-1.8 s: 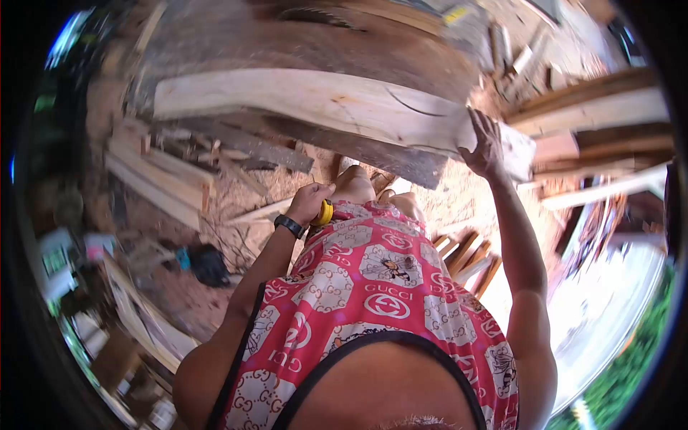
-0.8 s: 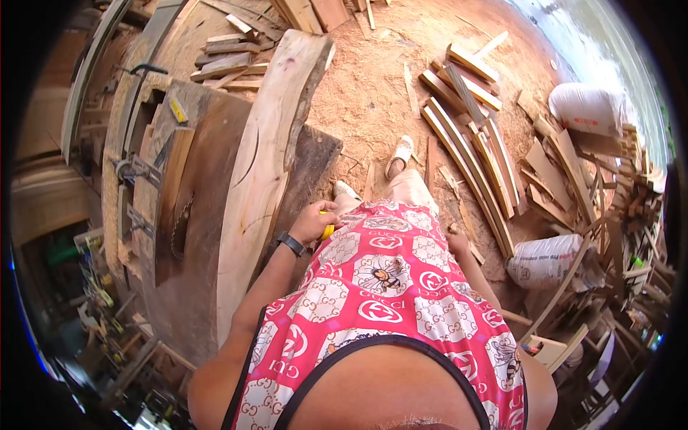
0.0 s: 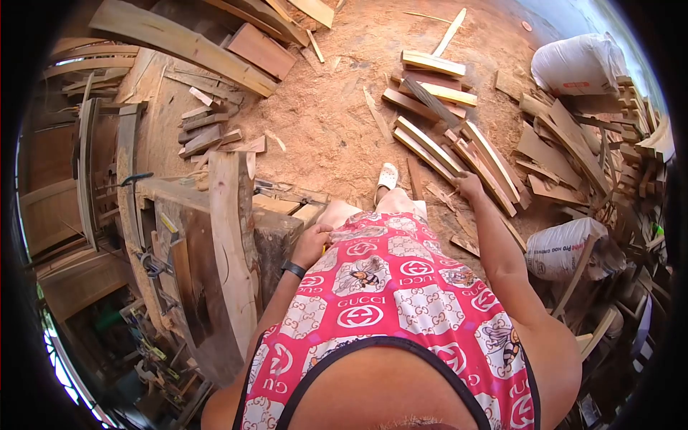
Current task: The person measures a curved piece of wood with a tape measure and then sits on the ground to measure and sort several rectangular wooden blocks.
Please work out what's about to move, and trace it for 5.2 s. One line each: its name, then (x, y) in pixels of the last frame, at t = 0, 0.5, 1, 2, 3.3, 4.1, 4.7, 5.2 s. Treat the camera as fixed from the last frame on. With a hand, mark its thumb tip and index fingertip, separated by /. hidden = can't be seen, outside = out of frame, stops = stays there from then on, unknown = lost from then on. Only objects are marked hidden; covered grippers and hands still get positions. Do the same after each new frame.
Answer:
yellow tape measure: (325, 246) (316, 207) (299, 184) (268, 69) hidden hidden hidden hidden
left hand: (325, 232)/(329, 228) (323, 218)/(320, 211) (308, 183)/(307, 177) (282, 55)/(286, 61) outside outside outside outside
right hand: (452, 177)/(459, 171) (446, 220)/(447, 216) (433, 197)/(435, 196) (401, 153)/(405, 158) unknown

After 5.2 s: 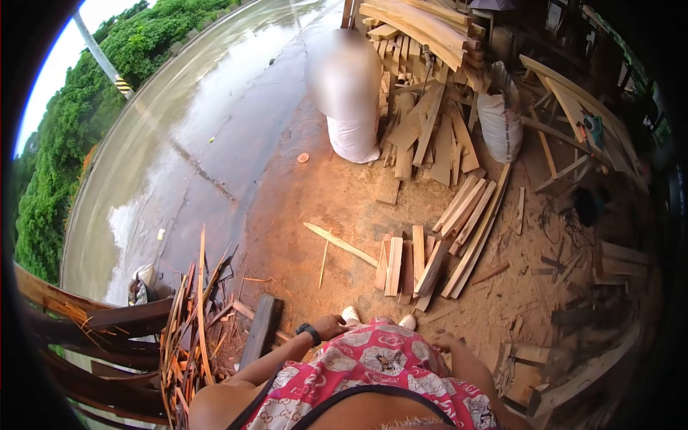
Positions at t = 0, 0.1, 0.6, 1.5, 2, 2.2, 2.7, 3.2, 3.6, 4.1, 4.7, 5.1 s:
thick pale rectangular wooden block: (431, 268) (431, 268) (431, 268) (431, 268) (431, 268) (431, 268) (431, 268) (436, 272) (421, 260) (396, 256) stops
left hand: (349, 327)/(342, 322) (353, 326)/(345, 321) (363, 322)/(357, 315) (363, 340)/(362, 335) (379, 341)/(373, 340) (377, 332)/(376, 328) (383, 275)/(382, 273) (388, 261)/(389, 257) (396, 247)/(396, 247) (395, 250)/(395, 256) stops
right hand: (430, 340)/(434, 337) (428, 349)/(430, 350) (437, 332)/(437, 333) (416, 326)/(421, 325) (426, 325)/(429, 324) (427, 317)/(429, 315) (406, 293)/(412, 286) (426, 271)/(449, 263) (417, 258)/(424, 253) (417, 250)/(416, 250) (420, 261)/(428, 255) (418, 260)/(426, 256)

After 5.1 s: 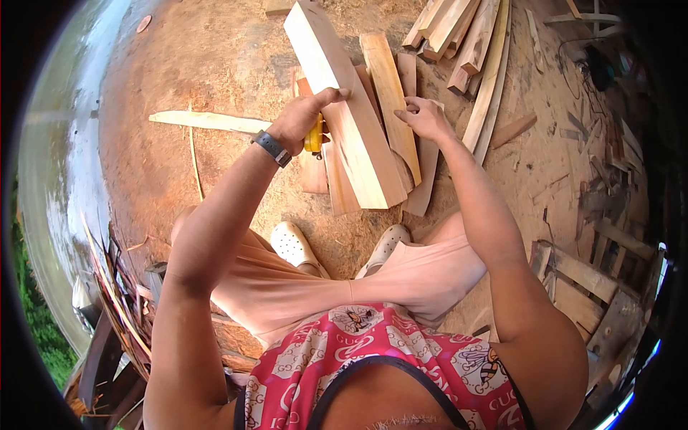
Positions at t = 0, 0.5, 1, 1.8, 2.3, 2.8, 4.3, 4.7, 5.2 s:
yellow tape measure: (314, 134) (310, 138) (312, 139) (312, 143) (312, 144) (312, 146) (311, 151) (296, 153) (295, 152)
thick pale rectangular wooden block: (344, 109) (341, 108) (343, 107) (333, 105) (331, 109) (330, 112) (332, 120) (319, 121) (318, 120)
left hand: (343, 92)/(341, 104) (338, 93)/(339, 104) (340, 96)/(341, 107) (336, 94)/(336, 105) (333, 101)/(331, 108) (332, 102)/(330, 113) (335, 110)/(328, 122) (327, 109)/(324, 115) (324, 107)/(317, 122)
right hand: (396, 109)/(408, 96) (392, 109)/(404, 96) (391, 110)/(402, 97) (387, 110)/(396, 96) (385, 109)/(392, 97) (383, 108)/(389, 96) (382, 107)/(387, 94) (378, 105)/(386, 93) (375, 107)/(384, 94)

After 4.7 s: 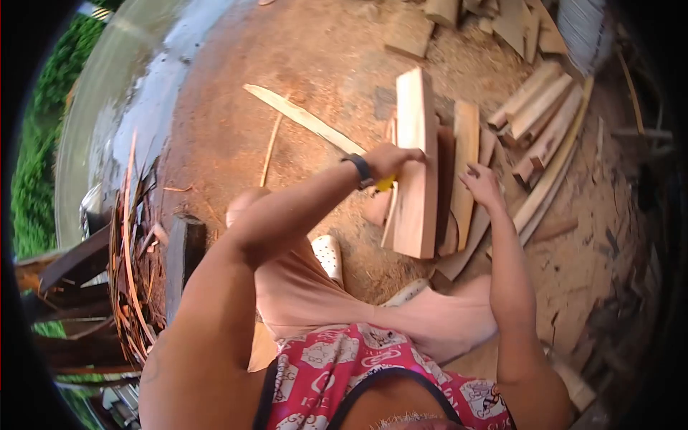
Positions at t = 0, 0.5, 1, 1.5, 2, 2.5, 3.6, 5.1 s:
yellow tape measure: (384, 182) (383, 180) (366, 183) (346, 183) (344, 187) (351, 186) (354, 186) hidden
thick pale rectangular wooden block: (415, 163) (414, 162) (393, 165) (364, 168) (359, 177) (365, 177) (365, 177) (372, 178)
left hand: (426, 156)/(417, 161) (424, 154)/(409, 164) (404, 158)/(389, 163) (377, 161)/(357, 164) (375, 170)/(354, 169) (380, 170)/(360, 168) (382, 177)/(369, 172) (387, 186)/(358, 174)

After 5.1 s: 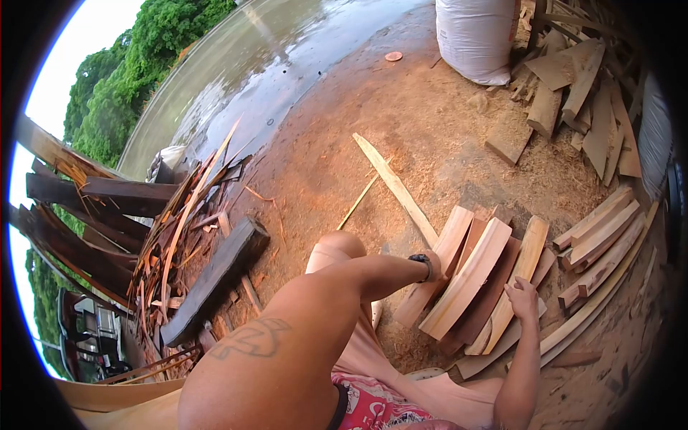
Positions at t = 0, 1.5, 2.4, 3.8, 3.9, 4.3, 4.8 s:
left hand: (447, 277)/(426, 257) (447, 279)/(426, 259) (473, 267)/(467, 263) (495, 228)/(485, 244) (495, 228)/(486, 244) (496, 231)/(485, 249) (498, 233)/(487, 251)
right hand: (508, 284)/(518, 276) (508, 283)/(518, 275) (507, 275)/(505, 273) (473, 298)/(484, 267) (472, 300)/(484, 268) (468, 305)/(476, 278) (470, 305)/(479, 277)

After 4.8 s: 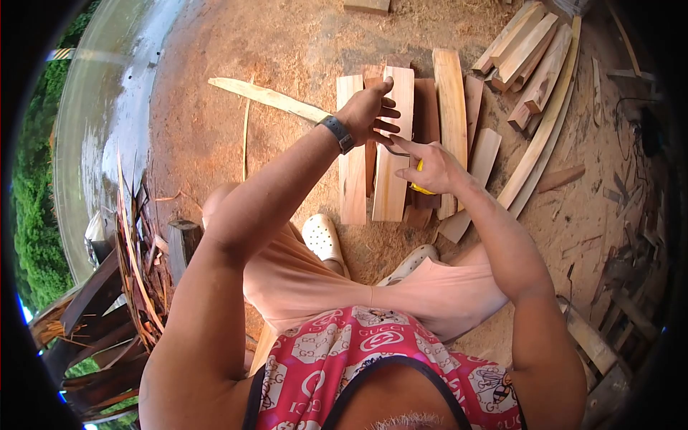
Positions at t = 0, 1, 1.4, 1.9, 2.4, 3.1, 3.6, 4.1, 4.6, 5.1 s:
yellow tape measure: (423, 180) (422, 176) (423, 175) (424, 174) (423, 174) (424, 176) (425, 178) (460, 150) (490, 130) (481, 124)
left hand: (390, 77)/(392, 104) (392, 76)/(392, 103) (394, 76)/(393, 103) (394, 77)/(392, 103) (393, 77)/(392, 104) (394, 79)/(393, 105) (396, 82)/(394, 106) (399, 81)/(395, 104) (411, 80)/(407, 103) (415, 85)/(407, 103)
right hand: (405, 170)/(398, 135) (406, 166)/(404, 124) (407, 165)/(403, 123) (408, 164)/(403, 124) (407, 164)/(403, 123) (407, 163)/(407, 117) (407, 167)/(408, 120) (444, 127)/(458, 95) (494, 100)/(484, 107) (489, 98)/(475, 100)

